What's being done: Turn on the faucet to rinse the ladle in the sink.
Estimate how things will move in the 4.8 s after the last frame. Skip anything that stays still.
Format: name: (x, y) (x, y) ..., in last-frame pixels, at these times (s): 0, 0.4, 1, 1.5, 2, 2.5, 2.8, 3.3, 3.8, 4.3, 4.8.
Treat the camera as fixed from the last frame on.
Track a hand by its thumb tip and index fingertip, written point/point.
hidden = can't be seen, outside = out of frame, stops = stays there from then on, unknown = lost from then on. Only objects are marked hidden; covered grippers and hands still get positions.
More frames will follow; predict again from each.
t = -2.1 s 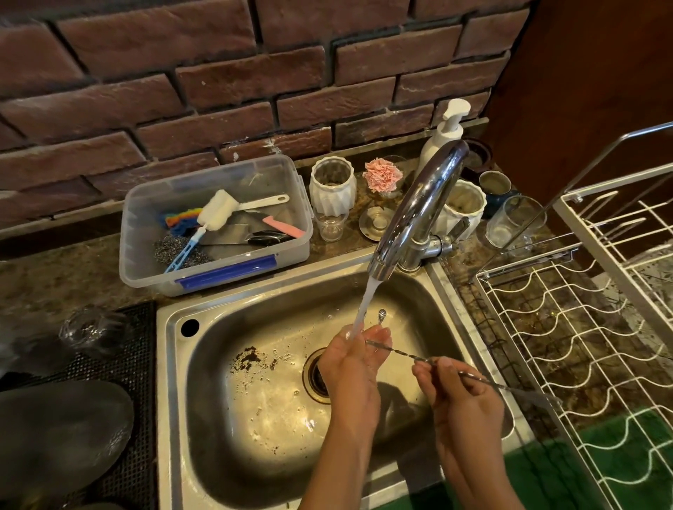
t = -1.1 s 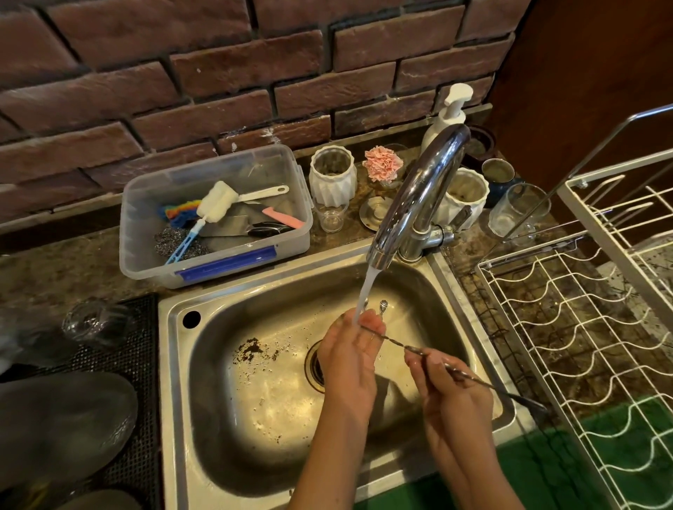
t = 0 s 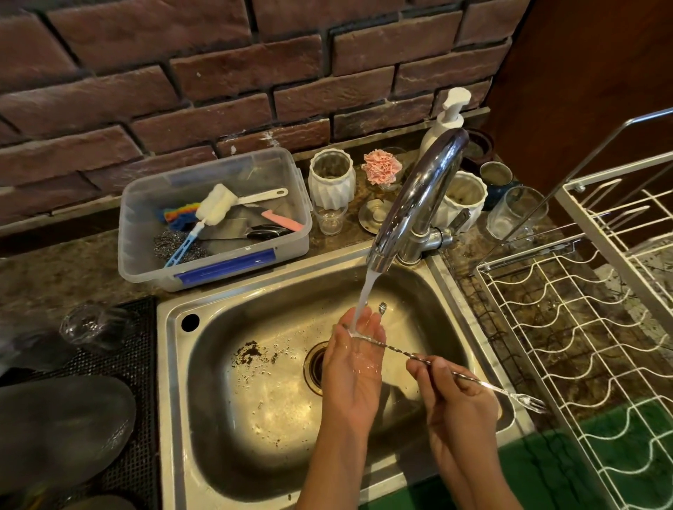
twisted metal bar spoon: (442, 369) (448, 350) (360, 331) (309, 340) (285, 356) (286, 357) (293, 364) (359, 368) (358, 376) (359, 373) (382, 363)
left hand: (345, 324)/(360, 313) (350, 324)/(362, 317) (276, 352)/(289, 345) (222, 366)/(241, 359) (190, 376)/(208, 369) (193, 385)/(208, 372) (270, 360)/(279, 354) (359, 339)/(367, 347) (355, 348)/(364, 347) (354, 344)/(364, 345) (333, 377)/(340, 375)
right hand: (436, 363)/(427, 360) (417, 337)/(405, 337) (326, 332)/(319, 331) (368, 308)/(361, 308) (351, 323)/(349, 340) (358, 317)/(349, 339) (352, 366)/(350, 374) (362, 371)/(354, 375) (354, 366)/(350, 370) (354, 365)/(349, 366) (381, 346)/(378, 351)

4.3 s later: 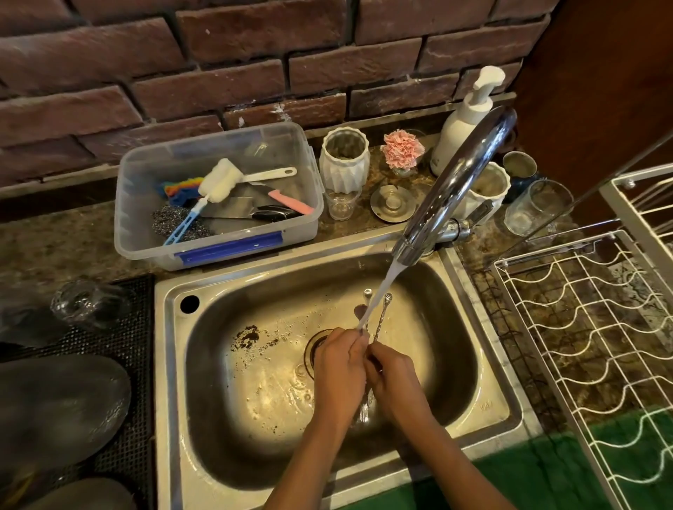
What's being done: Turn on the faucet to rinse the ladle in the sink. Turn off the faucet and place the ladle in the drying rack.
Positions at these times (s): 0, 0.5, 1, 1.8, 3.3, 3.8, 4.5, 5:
twisted metal bar spoon: (365, 366) (386, 355) (381, 353) (374, 352) stops
left hand: (361, 336)/(371, 338) (336, 367)/(343, 365) (320, 395)/(327, 391) (319, 446)/(314, 422) (385, 471)/(347, 429) (385, 469)/(347, 430) (385, 471)/(348, 434) (457, 479)/(425, 431)
right hand: (359, 357)/(354, 358) (385, 338)/(382, 342) (382, 340)/(380, 340) (411, 378)/(405, 385) (494, 194)/(472, 207) (481, 199)/(463, 210) (436, 289)/(427, 287) (378, 347)/(379, 346)

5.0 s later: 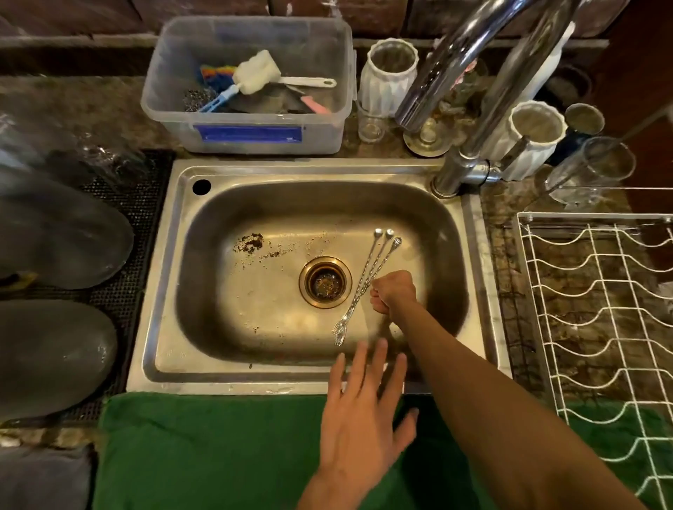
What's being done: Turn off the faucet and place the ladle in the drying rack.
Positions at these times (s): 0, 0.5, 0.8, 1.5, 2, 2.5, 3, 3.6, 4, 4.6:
twisted metal bar spoon: (367, 286) (367, 286) (369, 283) (381, 281) (423, 289) outside outside outside stops
left hand: (411, 408)/(394, 361) (437, 434)/(414, 377) (436, 429)/(411, 375) (433, 430)/(410, 374) (445, 432)/(415, 372) (446, 437)/(424, 370) (441, 431)/(420, 370) (441, 429)/(420, 370) (440, 429)/(421, 370) (439, 429)/(425, 372)
right hand: (374, 285)/(375, 284) (369, 282)/(378, 280) (372, 284)/(376, 279) (384, 279)/(386, 273) (423, 274)/(430, 265) outside outside outside outside (366, 271)/(372, 269)

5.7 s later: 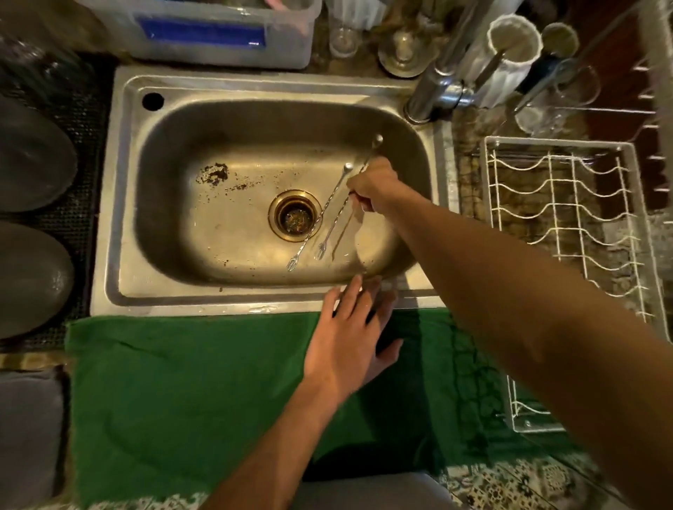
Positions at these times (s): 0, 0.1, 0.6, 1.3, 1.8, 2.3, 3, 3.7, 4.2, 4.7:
twisted metal bar spoon: (350, 197) (353, 194) (540, 236) outside outside outside outside hidden hidden hidden
right hand: (349, 185)/(357, 181) (357, 182)/(359, 180) (533, 180)/(570, 188) outside outside outside outside (364, 152)/(372, 162) (326, 210)/(330, 209) (321, 206)/(330, 201)

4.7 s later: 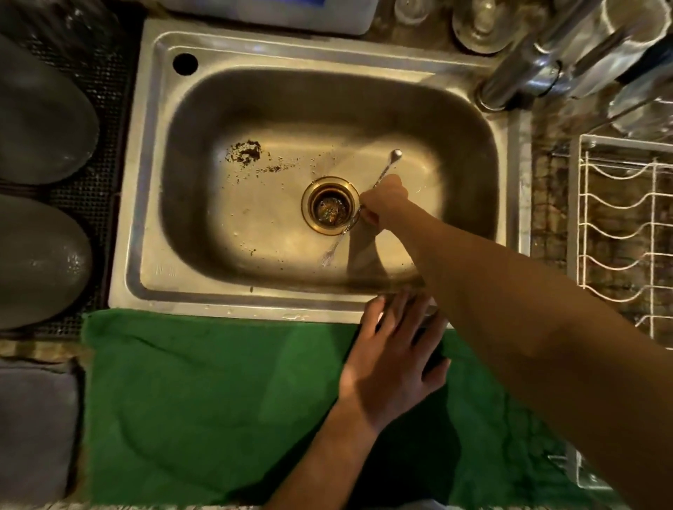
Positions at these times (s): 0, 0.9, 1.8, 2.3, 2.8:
twisted metal bar spoon: (363, 207) outside outside outside outside
right hand: (359, 199)/(369, 194) outside outside outside outside

